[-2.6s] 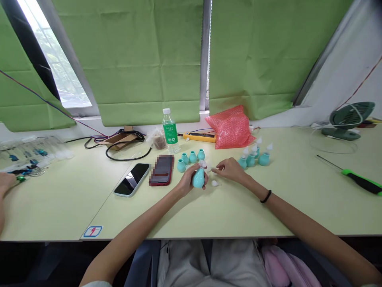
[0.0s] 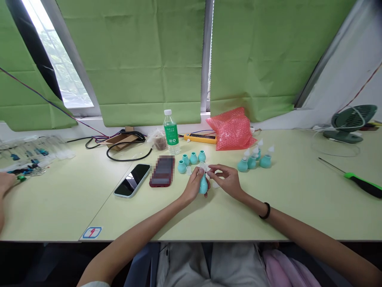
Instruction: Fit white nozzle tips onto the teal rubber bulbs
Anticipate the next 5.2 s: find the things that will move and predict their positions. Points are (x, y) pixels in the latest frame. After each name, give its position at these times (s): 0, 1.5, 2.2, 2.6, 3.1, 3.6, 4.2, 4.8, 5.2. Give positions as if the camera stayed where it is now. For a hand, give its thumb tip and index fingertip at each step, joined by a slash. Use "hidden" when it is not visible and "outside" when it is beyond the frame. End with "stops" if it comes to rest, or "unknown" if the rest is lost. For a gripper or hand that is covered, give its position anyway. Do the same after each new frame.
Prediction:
teal rubber bulb: (204, 186) (201, 176) (200, 182) (201, 177) (202, 178) (203, 180) (200, 177) (205, 194) (211, 197)
white plastic nozzle collar: (205, 170) (204, 168) (196, 166) (208, 170) (209, 172) (206, 169) (206, 170) (209, 177) (217, 168)
left hand: (204, 169)/(207, 175) (206, 174)/(206, 173) (200, 168)/(202, 171) (212, 176)/(207, 181) (212, 179)/(208, 182) (209, 175)/(207, 181) (208, 176)/(205, 181) (216, 193)/(214, 195) (215, 196)/(211, 200)
right hand: (210, 174)/(207, 169) (212, 175)/(211, 178) (216, 169)/(214, 169) (216, 169)/(213, 170) (214, 167)/(212, 171) (217, 184)/(218, 183) (215, 172)/(211, 173) (206, 176)/(216, 185) (210, 168)/(220, 172)

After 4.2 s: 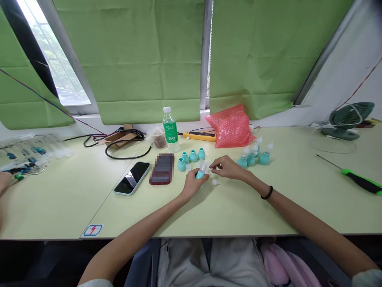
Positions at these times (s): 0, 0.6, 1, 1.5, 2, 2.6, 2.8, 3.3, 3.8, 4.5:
teal rubber bulb: (200, 175) (205, 191) (211, 194) (198, 171) (204, 155) (208, 155) (209, 155) stops
teal rubber bulb: (242, 162) (242, 162) (242, 162) (242, 162) (242, 162) (243, 163) (237, 164) (230, 175) (234, 177) (233, 181)
white plastic nozzle collar: (205, 167) (209, 175) (217, 166) hidden hidden hidden hidden hidden hidden hidden
white nozzle tip: (246, 151) (246, 151) (246, 151) (246, 151) (244, 152) (242, 154) (237, 158) (221, 166) (210, 165) hidden
left hand: (208, 174)/(205, 179) (216, 190)/(214, 192) (215, 193)/(211, 198) (203, 169)/(199, 170) (209, 157)/(206, 151) (220, 151)/(215, 146) (225, 152)/(221, 150) (217, 160)/(217, 173) (213, 166)/(211, 158) (222, 167)/(222, 166)
right hand: (214, 170)/(210, 170) (206, 174)/(216, 182) (210, 166)/(220, 169) (213, 158)/(220, 160) (242, 151)/(245, 143) (240, 159)/(242, 156) (234, 162)/(233, 156) (225, 174)/(222, 166) (229, 165)/(227, 164) (226, 172)/(224, 168)

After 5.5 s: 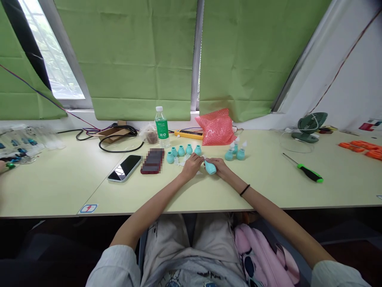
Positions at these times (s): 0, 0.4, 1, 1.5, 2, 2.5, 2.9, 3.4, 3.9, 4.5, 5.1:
teal rubber bulb: (211, 168) (209, 168) (206, 166) (207, 165) (206, 168) (206, 168) (206, 170) (203, 166) (202, 167) (202, 168) (208, 161)
left hand: (204, 159)/(206, 161) (204, 158)/(203, 158) (201, 156)/(203, 158) (204, 153)/(205, 155) (199, 158)/(199, 161) (197, 163)/(198, 164) (196, 164)/(197, 166) (196, 166)/(194, 169) (194, 161)/(195, 160) (194, 163)/(195, 166) (193, 171)/(192, 172)
right hand: (207, 160)/(206, 162) (206, 160)/(205, 159) (204, 161)/(205, 157) (206, 159)/(208, 156) (203, 163)/(203, 159) (202, 165)/(202, 162) (201, 166)/(202, 164) (199, 163)/(201, 161) (198, 163)/(199, 160) (198, 166)/(199, 162) (202, 162)/(203, 157)

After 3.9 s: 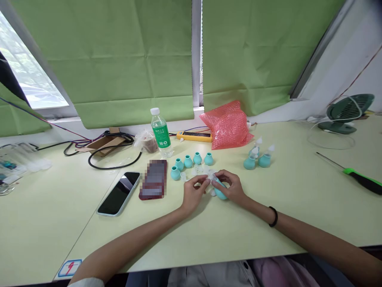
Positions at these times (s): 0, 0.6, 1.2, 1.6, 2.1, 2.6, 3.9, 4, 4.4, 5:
teal rubber bulb: (220, 190) (220, 191) (229, 183) (223, 185) (222, 195) (224, 196) (216, 165) stops
teal rubber bulb: (249, 163) (249, 163) (249, 163) (249, 163) (249, 163) (249, 163) (249, 163) (249, 163) (249, 163) (212, 194)
white nozzle tip: (255, 151) (255, 151) (255, 151) (255, 151) (255, 151) (255, 151) (255, 151) (255, 151) (242, 166) (215, 195)
left hand: (210, 181)/(210, 178) (209, 184)/(210, 187) (208, 191)/(206, 194) (208, 187)/(208, 188) (214, 185)/(205, 199) (214, 184)/(205, 198) (206, 189)/(210, 184) (204, 188)/(211, 183) (206, 188)/(210, 181) (212, 200)/(208, 187)
right hand: (214, 183)/(215, 178) (214, 187)/(216, 181) (220, 181)/(221, 174) (218, 187)/(213, 178) (213, 199)/(212, 192) (213, 200)/(211, 191) (217, 163)/(216, 155) (220, 165)/(220, 154) (245, 160)/(249, 146) (214, 196)/(211, 186)

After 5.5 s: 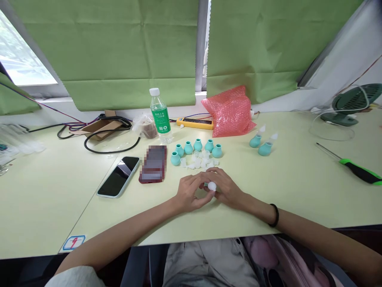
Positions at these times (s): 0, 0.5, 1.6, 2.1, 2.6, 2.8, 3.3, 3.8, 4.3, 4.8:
teal rubber bulb: (215, 183) (219, 186) (218, 182) (217, 183) (216, 185) (216, 184) (223, 174) (223, 175) (222, 177) (216, 192)
white nozzle tip: (212, 187) (199, 174) hidden hidden hidden hidden hidden hidden hidden hidden
left hand: (212, 191)/(210, 185) (203, 173)/(200, 185) (203, 179)/(204, 179) (204, 178)/(205, 176) (202, 180)/(200, 183) (202, 178)/(201, 181) (198, 172)/(198, 174) (187, 189)/(188, 182) (193, 170)/(196, 167) (209, 184)/(199, 198)
right hand: (208, 188)/(200, 181) (210, 186)/(204, 177) (210, 182)/(208, 177) (211, 181)/(209, 175) (210, 183)/(209, 177) (210, 182)/(209, 177) (214, 174)/(214, 170) (213, 176)/(213, 171) (212, 178)/(213, 172) (208, 198)/(208, 200)

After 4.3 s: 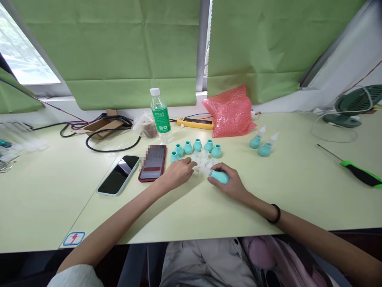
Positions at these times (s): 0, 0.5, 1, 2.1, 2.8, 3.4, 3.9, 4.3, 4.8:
teal rubber bulb: (220, 177) (214, 192) (231, 159) (226, 153) stops
teal rubber bulb: (264, 150) (264, 150) (264, 150) (264, 150) (215, 185) (217, 181) (213, 187) stops
white nozzle tip: (275, 137) (275, 137) (275, 137) (274, 137) (200, 181) (193, 171) hidden hidden hidden
left hand: (192, 170)/(196, 166) (208, 183)/(198, 197) (193, 166)/(192, 175) (193, 175)/(195, 174) (198, 173)/(192, 187) (197, 175)/(195, 169) (202, 178)/(201, 183) stops
right hand: (210, 178)/(212, 172) (206, 198)/(207, 200) (224, 160)/(222, 158) (262, 148)/(276, 141) (211, 188)/(206, 180) (210, 181)/(208, 177) (207, 183)/(208, 184) stops

